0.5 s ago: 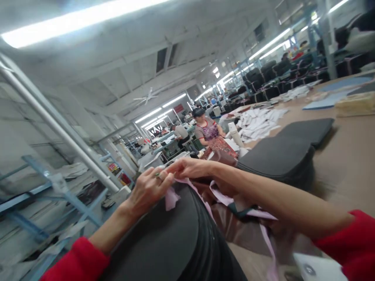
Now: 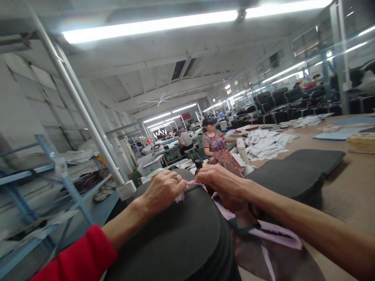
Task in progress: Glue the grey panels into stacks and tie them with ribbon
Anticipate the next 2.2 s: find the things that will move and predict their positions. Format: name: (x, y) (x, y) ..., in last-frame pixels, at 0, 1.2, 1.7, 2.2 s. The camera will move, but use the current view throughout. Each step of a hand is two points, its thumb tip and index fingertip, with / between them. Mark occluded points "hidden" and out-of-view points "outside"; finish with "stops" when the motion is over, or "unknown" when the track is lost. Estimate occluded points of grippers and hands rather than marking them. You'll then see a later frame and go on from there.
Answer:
pink fabric ribbon: (190, 183) (155, 207) (153, 209) (166, 201)
left hand: (187, 186)/(181, 189) (115, 240)/(128, 234) (118, 229)/(121, 238) (103, 250)/(113, 238)
right hand: (199, 180)/(203, 187) (172, 191)/(186, 203) (174, 193)/(183, 200) (174, 191)/(186, 194)

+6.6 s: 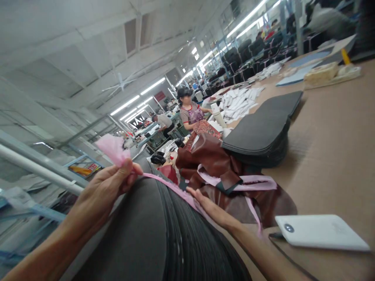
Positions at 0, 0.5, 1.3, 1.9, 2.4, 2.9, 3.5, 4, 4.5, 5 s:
pink fabric ribbon: hidden (124, 181) (100, 194) (111, 194) (107, 195) (108, 198) (105, 199) (99, 203) (100, 195) (101, 186)
right hand: (196, 188)/(184, 185) (141, 164)/(138, 155) (90, 230)/(99, 206) (102, 240)/(111, 220) (111, 235)/(115, 219) (95, 229)/(112, 212) outside/(73, 250) outside/(86, 243) outside/(60, 280) (95, 181)/(107, 188)

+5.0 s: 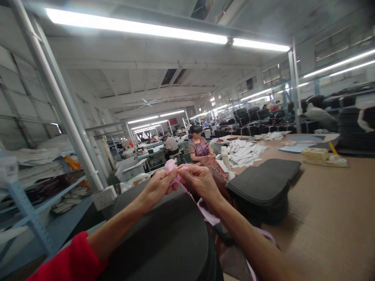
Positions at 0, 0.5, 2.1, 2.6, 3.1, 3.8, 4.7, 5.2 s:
pink fabric ribbon: (176, 176) (173, 196) (177, 195) (178, 194) (173, 189) (179, 193) (188, 191) (191, 191)
left hand: (179, 169)/(179, 186) (160, 194)/(166, 197) unknown
right hand: (179, 171)/(177, 179) (193, 180)/(188, 180) (192, 178)/(188, 173) (195, 179)/(190, 175) (178, 167)/(178, 166) (174, 185)/(180, 194) (180, 170)/(183, 181) (181, 173)/(188, 182)

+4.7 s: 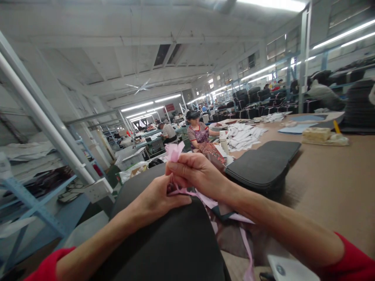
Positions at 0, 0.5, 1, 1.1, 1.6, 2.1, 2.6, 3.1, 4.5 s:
pink fabric ribbon: (179, 190) (182, 189) (189, 189) (191, 186) (188, 182) (187, 182) (181, 183) (185, 184) (178, 193)
left hand: (190, 197)/(183, 192) (194, 196)/(191, 192) (193, 196)/(193, 194) (194, 192)/(189, 197) (190, 182)/(188, 194) (189, 180)/(186, 194) (185, 180)/(182, 195) (189, 180)/(182, 195) (180, 179)/(176, 200)
right hand: (164, 164)/(169, 179) (167, 169)/(176, 181) (178, 170)/(188, 182) (169, 173)/(183, 184) (193, 185)/(190, 177) (191, 198)/(189, 195) (201, 213)/(186, 207) (211, 219)/(188, 209) (178, 176)/(173, 177)

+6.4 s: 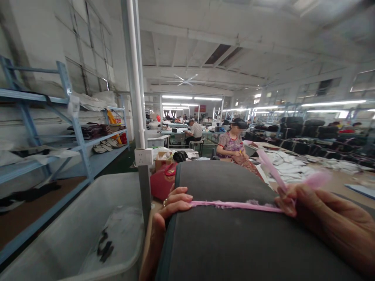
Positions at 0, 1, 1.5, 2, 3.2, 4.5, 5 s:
pink fabric ribbon: (252, 206) (326, 195) (317, 205) (335, 210) (326, 217) (360, 238) (322, 217)
left hand: (156, 212)/(189, 209) (340, 223)/(305, 209) (324, 188)/(305, 203) (317, 171)/(316, 195) (339, 175)/(317, 213) (363, 224)/(330, 226) outside/(328, 224)
right hand: (295, 191)/(287, 201) (368, 189)/(313, 191) (355, 194)/(320, 183) outside/(340, 194) (338, 197)/(329, 212) (351, 198)/(322, 202) (334, 213)/(296, 212)

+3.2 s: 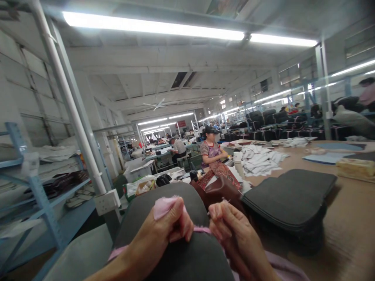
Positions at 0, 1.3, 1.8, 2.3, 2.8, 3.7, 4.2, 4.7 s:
pink fabric ribbon: (200, 229) (205, 244) (199, 230) (199, 227) (197, 228) (200, 239) (202, 237) (200, 232)
left hand: (189, 194)/(186, 231) (213, 229)/(205, 236) (214, 230)/(205, 234) (212, 233)/(203, 227) (214, 232)/(202, 229) (206, 243)/(190, 220) (201, 248)/(195, 204) (199, 252)/(198, 193)
right hand: (222, 202)/(220, 218) (185, 215)/(179, 223) (202, 224)/(193, 230) (202, 220)/(199, 226) (200, 213)/(201, 224) (208, 249)/(207, 257) (216, 210)/(211, 215) (202, 239)/(201, 231)

